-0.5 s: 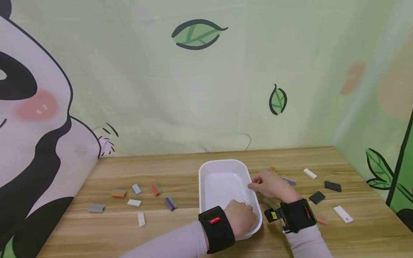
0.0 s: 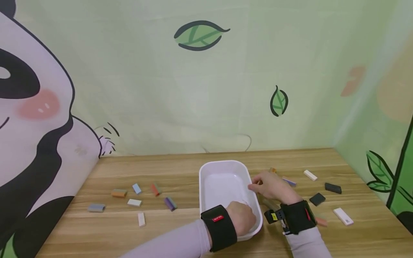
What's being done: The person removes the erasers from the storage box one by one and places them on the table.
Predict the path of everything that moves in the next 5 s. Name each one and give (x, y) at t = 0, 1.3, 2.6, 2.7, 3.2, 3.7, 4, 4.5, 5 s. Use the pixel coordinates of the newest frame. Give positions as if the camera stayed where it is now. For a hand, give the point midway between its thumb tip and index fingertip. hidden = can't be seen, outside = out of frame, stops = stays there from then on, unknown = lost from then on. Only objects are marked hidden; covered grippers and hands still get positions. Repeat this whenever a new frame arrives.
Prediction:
left hand: (239, 215) (186, 175) (172, 178) (173, 178) (177, 173) (208, 168) (229, 185) (237, 207) (236, 206)

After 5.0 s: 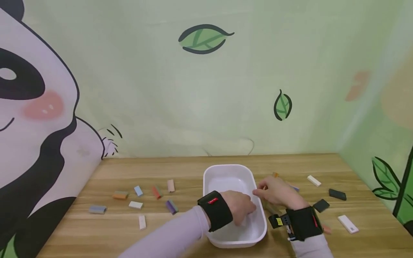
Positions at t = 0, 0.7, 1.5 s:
wide white eraser: hidden (181, 184) (124, 218)
left hand: (238, 210) (182, 182) (132, 213)

